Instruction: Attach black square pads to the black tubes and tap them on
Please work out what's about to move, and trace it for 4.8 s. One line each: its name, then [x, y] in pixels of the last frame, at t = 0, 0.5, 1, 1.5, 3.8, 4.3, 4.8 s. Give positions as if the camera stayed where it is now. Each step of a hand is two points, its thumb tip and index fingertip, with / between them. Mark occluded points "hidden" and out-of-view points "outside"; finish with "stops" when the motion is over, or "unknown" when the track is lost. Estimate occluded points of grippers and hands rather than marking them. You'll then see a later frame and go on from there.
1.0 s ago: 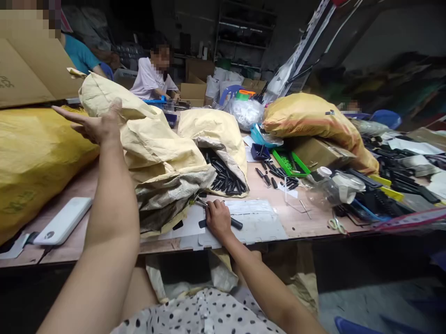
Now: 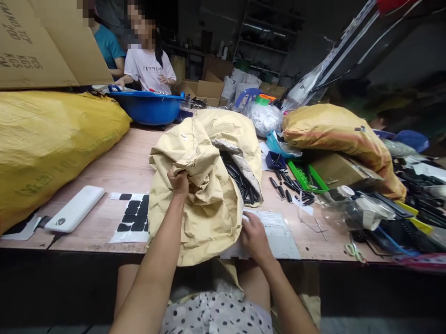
large beige sack: [194, 190] [191, 175] [211, 160] [207, 179] hidden hidden [157, 85]
left hand: [184, 170]/[183, 168] [198, 143]/[198, 142] [234, 194]/[229, 195] [212, 223]/[221, 212] [200, 205]/[190, 187] unknown
right hand: [238, 225]/[233, 215] [183, 204]/[188, 190] unknown

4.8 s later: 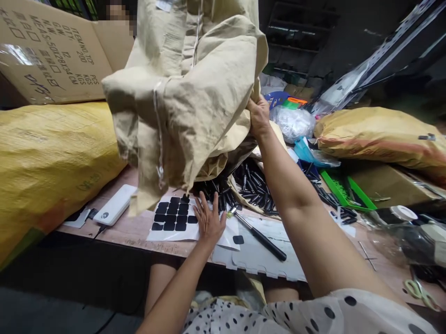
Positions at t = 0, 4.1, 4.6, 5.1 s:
large beige sack: [192, 93] hidden [184, 123] [183, 124]
left hand: [222, 211]/[213, 192] [212, 166]/[216, 164] [213, 166]/[212, 158] [211, 168]/[210, 160]

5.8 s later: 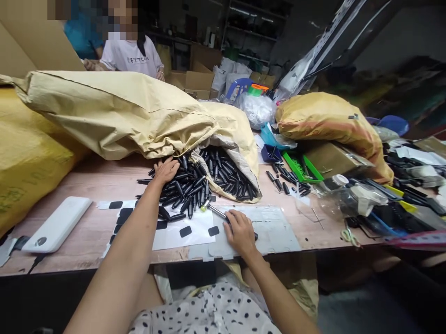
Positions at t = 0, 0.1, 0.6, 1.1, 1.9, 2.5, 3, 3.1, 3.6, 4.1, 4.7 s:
small yellow-tipped hammer: [229, 221] [229, 221] [229, 221] [229, 221] [231, 224] [228, 246] [223, 248] [229, 238] [230, 214] stops
black tube: [177, 217] [177, 217] [163, 210] [154, 206] [199, 225] [197, 224] [196, 225] [201, 225] [201, 228] [193, 266] hidden
black tube: hidden hidden hidden hidden hidden hidden hidden hidden [176, 215] [176, 215] [164, 206]
left hand: [177, 163]/[180, 164] [173, 163]/[177, 164] [157, 211]/[156, 204] [158, 206]/[152, 203] [199, 227]/[201, 223] [199, 227]/[202, 223] [199, 228]/[203, 225] [200, 229]/[203, 225] [203, 231]/[205, 228] [195, 273]/[197, 266] [170, 203]/[166, 203]
right hand: [226, 221]/[223, 213] [226, 220]/[223, 213] [226, 219]/[222, 212] [224, 218]/[221, 212] [233, 227]/[227, 225] [228, 249]/[220, 233] [224, 251]/[215, 238] [228, 240]/[221, 230] [227, 214]/[225, 210] stops

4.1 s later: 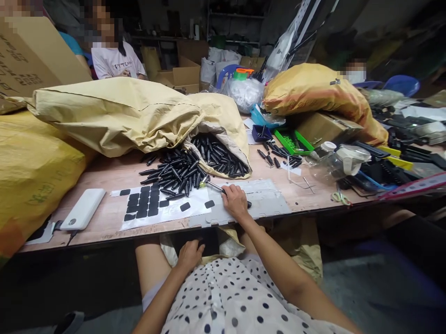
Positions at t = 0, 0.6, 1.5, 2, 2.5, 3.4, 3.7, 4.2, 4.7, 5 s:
small yellow-tipped hammer: [226, 193] [226, 193] [226, 193] [221, 208] [221, 214] [225, 195] stops
black tube: [176, 197] [166, 191] [190, 203] [193, 204] [193, 204] [193, 203] [201, 230] hidden hidden hidden
black tube: hidden hidden hidden hidden hidden [180, 197] [180, 197] [180, 197] [179, 199] [195, 202]
left hand: [201, 246]/[203, 242] [170, 189]/[167, 189] [191, 205]/[194, 201] [194, 206]/[193, 193] [194, 205]/[192, 191] [195, 205]/[196, 200] [202, 230]/[206, 226] [204, 237]/[208, 239] [178, 199]/[179, 197] [195, 202]/[195, 198]
right hand: [223, 193]/[221, 189] [224, 194]/[221, 190] [223, 193]/[221, 190] [221, 211]/[213, 201] [221, 215]/[212, 206] [223, 195]/[219, 192] stops

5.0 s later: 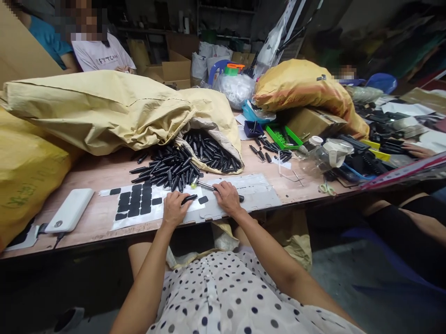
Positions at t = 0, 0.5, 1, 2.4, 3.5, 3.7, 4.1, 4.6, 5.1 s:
small yellow-tipped hammer: [217, 190] [216, 204] [210, 204] [217, 190] [217, 190] [216, 190] [216, 202] [209, 205] [217, 192]
black tube: [189, 199] [187, 198] [187, 197] [192, 241] hidden hidden hidden hidden hidden
left hand: [189, 199]/[189, 195] [188, 200]/[188, 196] [188, 199]/[188, 196] [194, 244]/[195, 240] [186, 198]/[186, 196] [188, 200]/[189, 198] stops
right hand: [215, 191]/[211, 187] [216, 205]/[209, 198] [212, 206]/[203, 198] [213, 191]/[210, 188] [212, 191]/[209, 188] [212, 191]/[208, 184] [216, 203]/[208, 196] [211, 206]/[203, 200] [214, 192]/[209, 189]

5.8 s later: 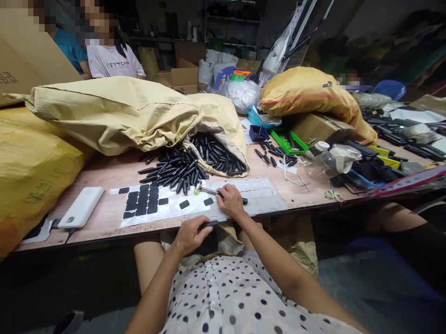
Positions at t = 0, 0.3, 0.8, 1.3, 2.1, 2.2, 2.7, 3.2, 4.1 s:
small yellow-tipped hammer: [222, 194] [222, 194] [222, 194] [222, 194] [219, 207] [216, 207] [214, 205] [222, 194] [220, 193]
black tube: hidden hidden [180, 193] [183, 192] [193, 198] [192, 199] [192, 199] [195, 199] [195, 240]
left hand: [209, 227]/[210, 226] [198, 244]/[201, 243] [184, 194]/[184, 193] [185, 194]/[184, 190] [193, 201]/[193, 198] [193, 201]/[193, 198] [193, 201]/[193, 199] [193, 202]/[194, 200] [197, 245]/[198, 238]
right hand: [217, 195]/[215, 193] [217, 195]/[215, 193] [216, 195]/[214, 192] [216, 195]/[215, 193] [218, 206]/[211, 200] [217, 208]/[210, 201] [213, 206]/[207, 200] [217, 194]/[213, 191] [216, 194]/[214, 192]

